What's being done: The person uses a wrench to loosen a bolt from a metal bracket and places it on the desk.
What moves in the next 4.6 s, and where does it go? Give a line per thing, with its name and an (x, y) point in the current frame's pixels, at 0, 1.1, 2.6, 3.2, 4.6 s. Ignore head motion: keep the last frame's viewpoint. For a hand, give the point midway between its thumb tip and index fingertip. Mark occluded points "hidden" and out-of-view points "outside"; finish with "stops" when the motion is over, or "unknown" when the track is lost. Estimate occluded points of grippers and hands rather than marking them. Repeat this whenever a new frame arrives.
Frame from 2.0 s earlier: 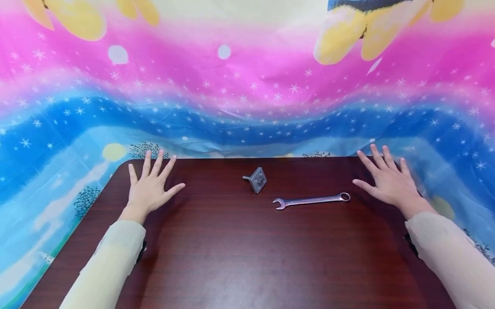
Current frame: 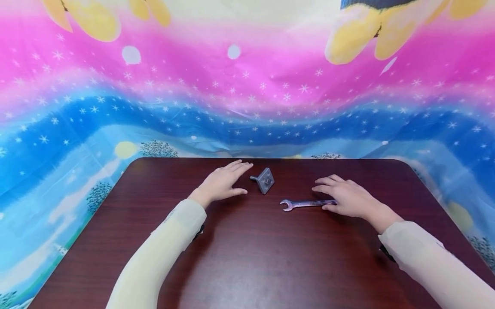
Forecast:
square metal bracket with bolt: (265, 180) (265, 180) (260, 184) (255, 179) (255, 178)
silver combination wrench: (319, 203) (313, 202) (311, 192) (299, 187) (289, 199)
left hand: (252, 178) (269, 178) (265, 186) (261, 179) (261, 180)
right hand: (321, 199) (317, 205) (311, 193) (300, 189) (288, 202)

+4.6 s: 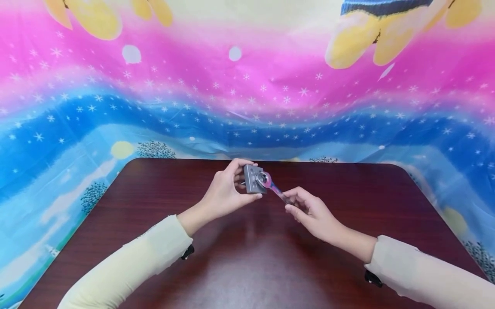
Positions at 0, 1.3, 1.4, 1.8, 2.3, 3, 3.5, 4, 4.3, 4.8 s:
square metal bracket with bolt: (254, 179) (252, 173) (252, 173) (256, 190) (252, 202) (246, 165) (249, 168) (247, 169) (245, 170) (252, 179)
silver combination wrench: (288, 201) (281, 194) (282, 193) (289, 193) (291, 199) (289, 186) (283, 187) (282, 187) (284, 187) (286, 188)
left hand: (260, 182) (257, 175) (258, 176) (262, 193) (257, 203) (251, 167) (253, 168) (251, 170) (249, 171) (256, 180)
right hand: (287, 204) (279, 197) (280, 196) (286, 195) (290, 201) (289, 190) stops

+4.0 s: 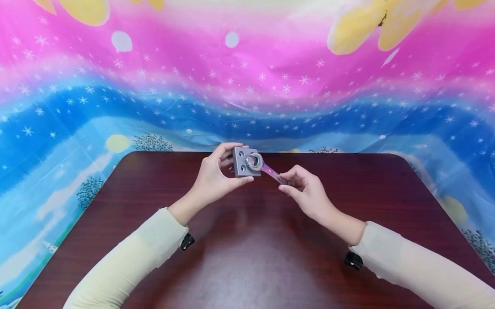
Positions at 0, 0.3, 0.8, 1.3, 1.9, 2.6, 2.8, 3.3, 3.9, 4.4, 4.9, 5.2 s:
square metal bracket with bolt: (246, 162) (244, 163) (251, 172) (261, 203) (252, 177) (249, 165) (249, 165) (252, 170) (256, 195) (260, 212) (251, 189) (250, 178)
silver combination wrench: (282, 180) (284, 180) (287, 181) (289, 182) (298, 179) (286, 183) (285, 184) (285, 185) (292, 190) (295, 193) (303, 185) (302, 185)
left hand: (251, 163) (249, 164) (256, 173) (266, 204) (257, 179) (254, 164) (254, 165) (257, 171) (261, 196) (263, 213) (256, 192) (254, 180)
right hand: (283, 184) (285, 183) (286, 185) (291, 185) (299, 183) (287, 186) (286, 188) (285, 189) (293, 194) (294, 199) (302, 189) (301, 188)

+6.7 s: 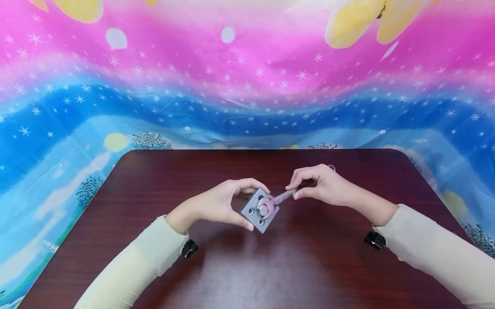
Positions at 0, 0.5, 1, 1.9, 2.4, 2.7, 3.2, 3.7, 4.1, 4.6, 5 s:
square metal bracket with bolt: (260, 210) (260, 217) (250, 177) (242, 154) (244, 158) (249, 166) (256, 197) (255, 216) (249, 209) (245, 179) (242, 163)
silver combination wrench: (296, 190) (296, 191) (301, 177) (286, 176) (282, 178) (288, 178) (292, 183) (290, 192) (294, 188) (301, 183) (293, 179)
left hand: (264, 212) (263, 218) (254, 177) (247, 153) (250, 158) (253, 167) (262, 201) (259, 219) (255, 210) (249, 182) (246, 165)
right hand: (293, 196) (293, 198) (301, 179) (285, 178) (282, 181) (286, 181) (292, 189) (288, 199) (292, 193) (300, 184) (292, 180)

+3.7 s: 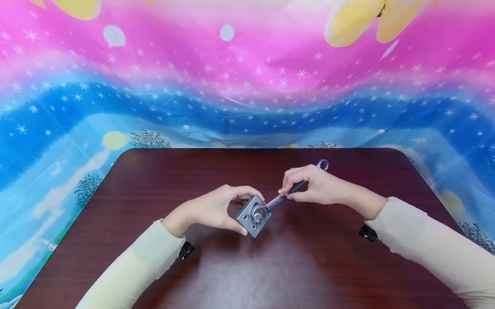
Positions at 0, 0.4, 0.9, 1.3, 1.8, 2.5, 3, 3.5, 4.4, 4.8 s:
square metal bracket with bolt: (254, 215) (248, 208) (244, 179) (241, 162) (243, 161) (248, 187) (252, 213) (251, 199) (244, 159) (244, 161)
silver combination wrench: (288, 191) (293, 187) (300, 182) (292, 179) (279, 183) (284, 184) (288, 193) (295, 183) (282, 177) (279, 180)
left hand: (258, 218) (254, 210) (248, 181) (245, 164) (250, 161) (253, 188) (256, 214) (255, 200) (249, 159) (248, 161)
right hand: (287, 198) (291, 192) (299, 184) (291, 179) (279, 185) (283, 186) (285, 197) (293, 187) (283, 180) (279, 181)

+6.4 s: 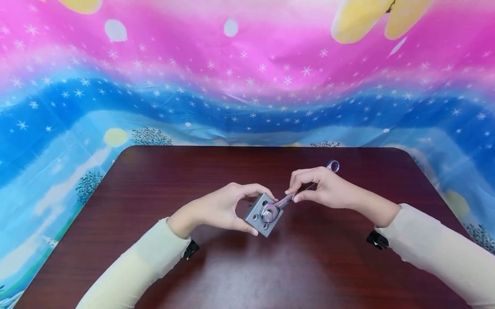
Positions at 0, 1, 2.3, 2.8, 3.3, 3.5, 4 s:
square metal bracket with bolt: (264, 215) (245, 164) (251, 172) (256, 201) (250, 191) (251, 180) (247, 159)
silver combination wrench: (298, 191) (293, 178) (284, 181) (291, 189) (302, 185) (307, 178) (295, 180)
left hand: (268, 217) (250, 163) (256, 173) (262, 203) (255, 193) (256, 181) (252, 158)
right hand: (294, 200) (292, 179) (282, 182) (288, 194) (301, 187) (308, 181) (294, 181)

